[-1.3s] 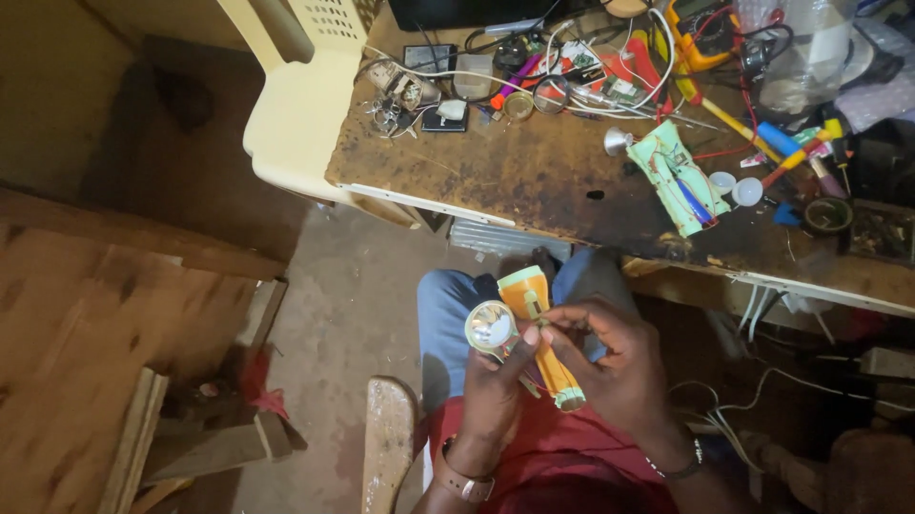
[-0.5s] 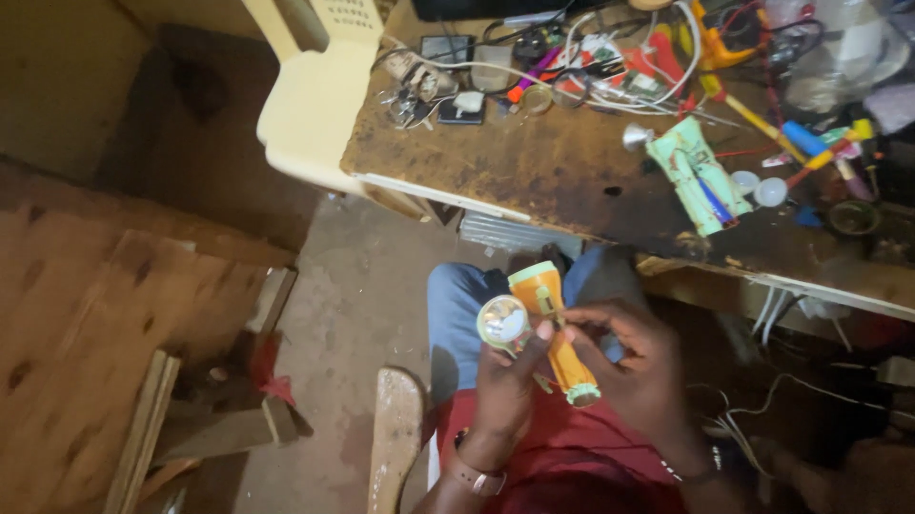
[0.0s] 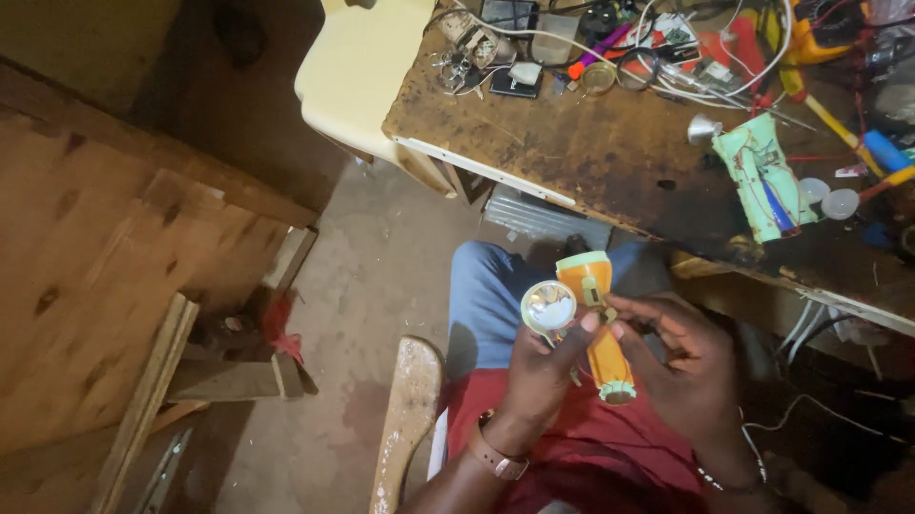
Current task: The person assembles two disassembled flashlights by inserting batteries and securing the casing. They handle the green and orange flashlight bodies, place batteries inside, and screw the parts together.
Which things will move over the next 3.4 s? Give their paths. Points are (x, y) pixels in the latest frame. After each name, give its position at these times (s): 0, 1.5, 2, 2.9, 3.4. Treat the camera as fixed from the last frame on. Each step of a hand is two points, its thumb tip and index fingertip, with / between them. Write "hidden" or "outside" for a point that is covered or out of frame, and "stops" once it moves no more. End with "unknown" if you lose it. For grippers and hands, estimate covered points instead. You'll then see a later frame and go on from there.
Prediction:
green flashlight half with reflector: (556, 327) (547, 331) (545, 328) (537, 328) (516, 189)
orange flashlight casing half: (599, 328) (595, 335) (611, 318) (594, 329) (559, 210)
small flashlight switch piece: (609, 314) (669, 315) (650, 335) hidden hidden
left hand: (596, 320)/(595, 300) (588, 321)/(582, 314) (578, 315)/(588, 296) (564, 311)/(563, 306) (534, 190)/(531, 198)
right hand: (617, 324)/(610, 302) (688, 326)/(666, 307) (606, 335)/(613, 323) (751, 244)/(730, 229) (732, 218)/(733, 191)

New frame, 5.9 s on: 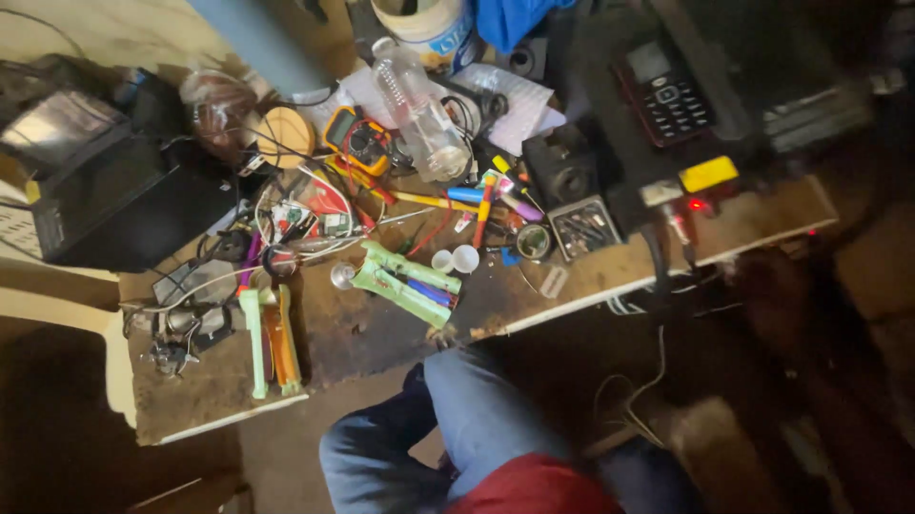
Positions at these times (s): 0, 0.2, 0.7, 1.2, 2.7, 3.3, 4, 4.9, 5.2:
green flashlight half with reflector: (256, 337) (256, 337) (256, 337) (256, 337) (240, 333) (215, 335) (226, 330) (214, 348) (212, 348)
small flashlight switch piece: hidden hidden outside outside (323, 358) (320, 349) (276, 335) (211, 339) (218, 340)
right hand: (613, 264)/(616, 252) (769, 346)/(756, 345) outside outside (322, 366)/(321, 350) (321, 358)/(321, 339) (279, 349)/(276, 325) (216, 343)/(203, 327) (230, 343)/(215, 329)

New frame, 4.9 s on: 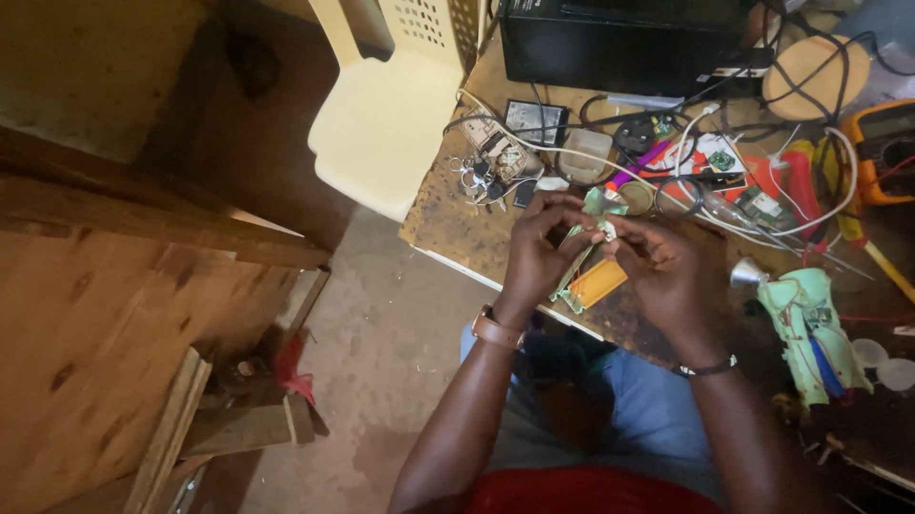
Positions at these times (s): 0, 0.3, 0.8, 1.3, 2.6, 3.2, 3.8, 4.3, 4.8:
orange flashlight casing half: (605, 274) (605, 274) (605, 274) (605, 274) (630, 258) (621, 250) (625, 254) (622, 254) (613, 243)
small flashlight switch piece: (606, 230) (605, 232) (605, 235) (605, 241) (653, 251) (661, 262) (645, 264) (640, 261) hidden
left hand: (605, 235)/(596, 218) (605, 243)/(597, 226) (605, 244)/(601, 227) (602, 249)/(611, 233) (643, 285)/(638, 251) (604, 272)/(628, 234) (611, 274)/(621, 245) (630, 267)/(618, 249) (609, 253)/(610, 235)
right hand: (620, 242)/(615, 215) (616, 247)/(609, 220) (613, 243)/(611, 221) (612, 243)/(616, 225) (664, 253)/(670, 243) (674, 267)/(667, 251) (650, 268)/(650, 256) (652, 263)/(694, 234) (644, 264)/(681, 223)

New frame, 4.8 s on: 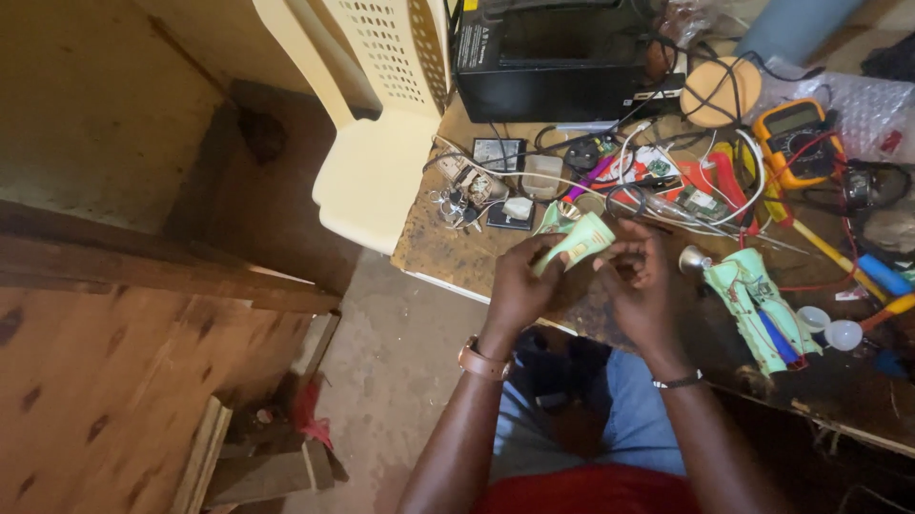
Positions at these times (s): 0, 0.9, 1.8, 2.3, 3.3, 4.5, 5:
green flashlight half with reflector: (550, 226) (550, 226) (550, 249) (553, 260) (530, 350) (517, 396) (522, 426)
orange flashlight casing half: (572, 247) (582, 257) (574, 275) (582, 284) (563, 372) (549, 431) (549, 467)
left hand: (566, 255)/(567, 240) (576, 278)/(578, 259) (527, 268)/(517, 243) (552, 285)/(540, 268) (545, 371)/(529, 354) (538, 424)/(541, 390) (545, 463)/(540, 406)
right hand: (600, 262)/(626, 223) (595, 271)/(599, 254) (632, 293)/(641, 280) (584, 291)/(589, 302) (559, 369)/(571, 368) (558, 411)/(558, 394) (558, 444)/(560, 423)

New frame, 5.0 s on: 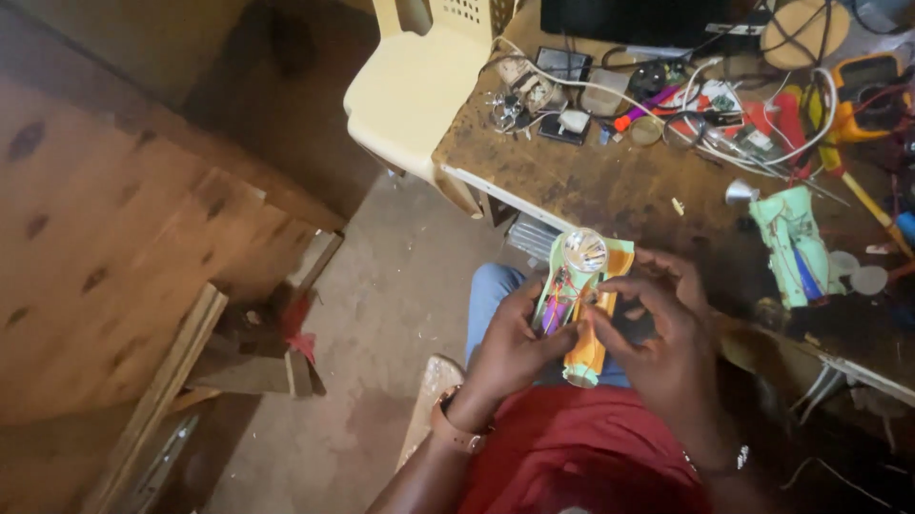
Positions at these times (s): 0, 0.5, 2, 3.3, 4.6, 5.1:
green flashlight half with reflector: (566, 286) (574, 402) (560, 406) (565, 424) (539, 421) (559, 410)
orange flashlight casing half: (596, 313) (603, 450) (592, 431) (604, 426) (592, 443) (586, 468)
left hand: (582, 324)/(582, 277) (597, 431)/(598, 399) (590, 425)/(584, 403) (582, 437)/(577, 413) (580, 430)/(570, 425) (594, 431)/(588, 408)
right hand: (593, 314)/(601, 293) (608, 420)/(610, 407) (601, 420)/(604, 420) (602, 435)/(618, 391) (589, 426)/(588, 381) (591, 410)/(589, 403)

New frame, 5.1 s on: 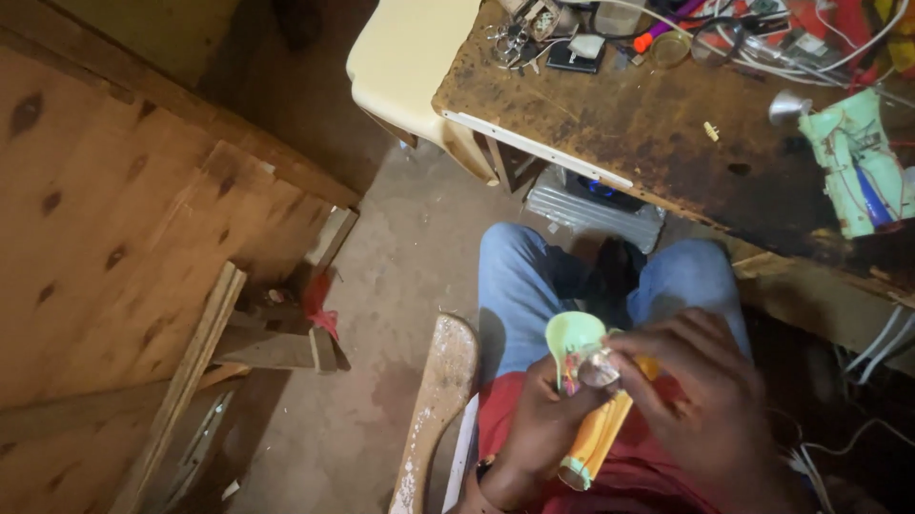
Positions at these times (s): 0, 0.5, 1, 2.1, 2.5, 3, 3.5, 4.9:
green flashlight half with reflector: (575, 360) (586, 372) (588, 367) (583, 377) (584, 382) (590, 382) (584, 378) (592, 379)
orange flashlight casing half: (606, 420) (620, 420) (617, 410) (614, 403) (619, 386) (618, 393) (616, 405) (619, 403)
left hand: (617, 384)/(610, 360) (623, 394)/(618, 389) (616, 390)/(611, 372) (610, 396)/(612, 357) (610, 394)/(607, 359) (612, 395)/(601, 387) (606, 394)/(606, 375) (607, 393)/(594, 395)
right hand: (610, 354)/(607, 346) (653, 319)/(638, 305) (632, 381)/(628, 367) (628, 382)/(624, 377) (629, 379)/(629, 379) (631, 382)/(630, 378) (634, 385)/(622, 373) (641, 389)/(629, 376)

